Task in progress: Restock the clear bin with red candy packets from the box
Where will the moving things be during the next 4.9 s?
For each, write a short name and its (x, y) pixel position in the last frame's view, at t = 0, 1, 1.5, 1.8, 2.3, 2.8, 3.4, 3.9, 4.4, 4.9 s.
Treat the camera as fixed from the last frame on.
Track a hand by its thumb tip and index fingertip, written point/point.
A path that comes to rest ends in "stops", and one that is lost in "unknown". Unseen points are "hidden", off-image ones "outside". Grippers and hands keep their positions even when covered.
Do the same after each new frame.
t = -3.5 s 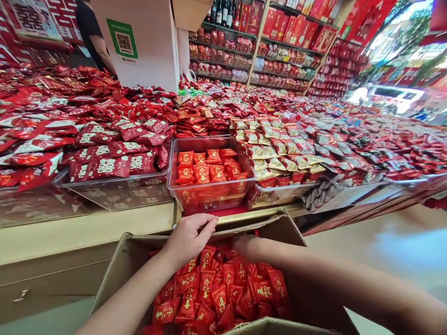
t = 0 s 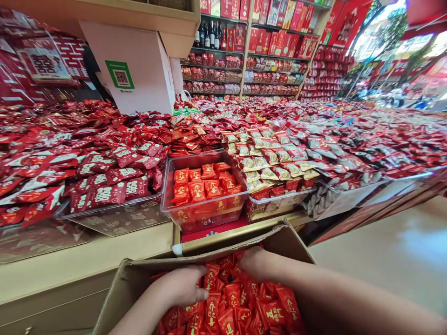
red candy packet: hidden (234, 258) (233, 248) (232, 245) (228, 241) (214, 163) (205, 169) (202, 170) (203, 171) hidden
red candy packet: hidden (215, 263) (208, 265) (207, 263) (205, 267) (203, 261) stops
left hand: (210, 297)/(217, 271) (226, 245)/(230, 255) (225, 247)/(230, 250) (223, 244)/(225, 252) (223, 248)/(224, 257) (214, 241)/(216, 251) (215, 245)/(217, 254) stops

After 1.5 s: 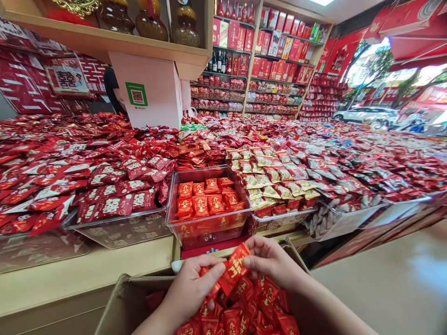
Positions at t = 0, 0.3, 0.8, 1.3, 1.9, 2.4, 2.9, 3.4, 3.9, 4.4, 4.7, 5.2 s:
red candy packet: (235, 266) (235, 263) (231, 259) (220, 178) (210, 183) (206, 184) (207, 185) hidden hidden hidden hidden hidden
red candy packet: (210, 284) (209, 281) (207, 286) (205, 280) (206, 280) (208, 280) (208, 280) (207, 282) (193, 275) (207, 254) (222, 249) (223, 248)
left hand: (228, 265)/(232, 269) (226, 261)/(228, 270) (226, 266)/(226, 277) (217, 258)/(218, 269) (218, 262)/(219, 272) (219, 262)/(220, 272) (220, 262)/(221, 273) (220, 263)/(222, 271) (191, 238)/(199, 236) (201, 247)/(207, 230) (222, 261)/(229, 244) (218, 253)/(228, 250)
right hand: (243, 263)/(244, 258) (244, 256)/(243, 242) (244, 251)/(238, 256) (226, 166)/(217, 168) (209, 177)/(211, 177) (205, 188)/(212, 184) (210, 181)/(212, 185) (209, 208)/(213, 205) (212, 203)/(211, 206) (206, 262)/(211, 266) (222, 246)/(221, 246) (227, 239)/(227, 247)

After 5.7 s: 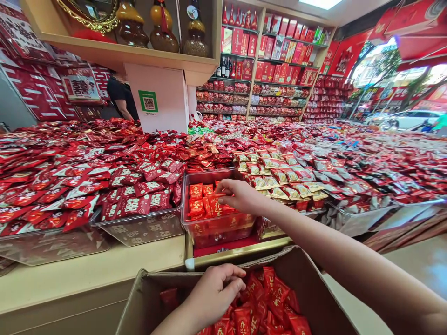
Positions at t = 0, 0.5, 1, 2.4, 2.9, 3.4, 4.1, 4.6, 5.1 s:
red candy packet: (216, 202) (210, 204) (213, 182) hidden hidden hidden hidden hidden hidden
red candy packet: hidden hidden hidden hidden hidden hidden (236, 271) (234, 268) (239, 236)
right hand: (219, 200)/(218, 195) (218, 212)/(215, 213) (217, 172)/(214, 173) (206, 195)/(203, 195) (223, 209)/(217, 212) unknown

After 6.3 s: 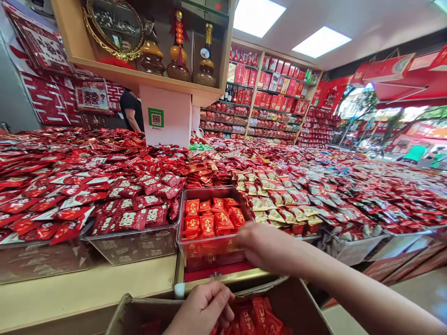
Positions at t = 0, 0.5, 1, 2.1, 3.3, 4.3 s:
red candy packet: hidden hidden outside (231, 279) (231, 283) (218, 210)
left hand: (231, 288)/(236, 307) outside/(236, 330) outside/(237, 329) (230, 273)/(221, 254) (236, 300)/(239, 270) (231, 310)/(238, 297)

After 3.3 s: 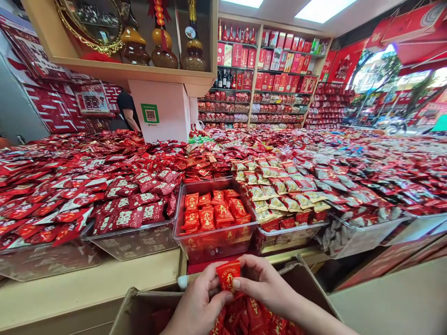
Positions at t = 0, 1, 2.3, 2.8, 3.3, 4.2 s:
red candy packet: (228, 276) (213, 203) hidden hidden hidden hidden
red candy packet: hidden hidden hidden hidden (230, 289) (231, 275)
left hand: (234, 293)/(237, 263) (230, 303)/(237, 289) unknown
right hand: (236, 287)/(232, 277) (210, 213)/(209, 209) unknown

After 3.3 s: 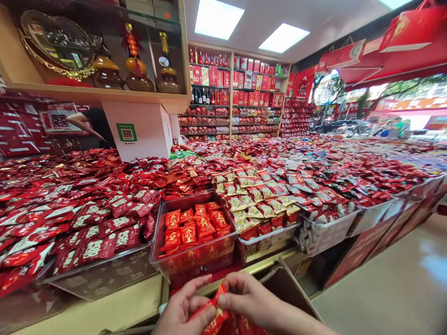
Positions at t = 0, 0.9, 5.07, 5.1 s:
red candy packet: (213, 312) (213, 295) (172, 228) (172, 228)
left hand: (215, 301)/(212, 275) (215, 295)/(204, 280) unknown
right hand: (217, 301)/(222, 307) (219, 300)/(221, 288) (172, 227)/(178, 223) (171, 227)/(178, 222)

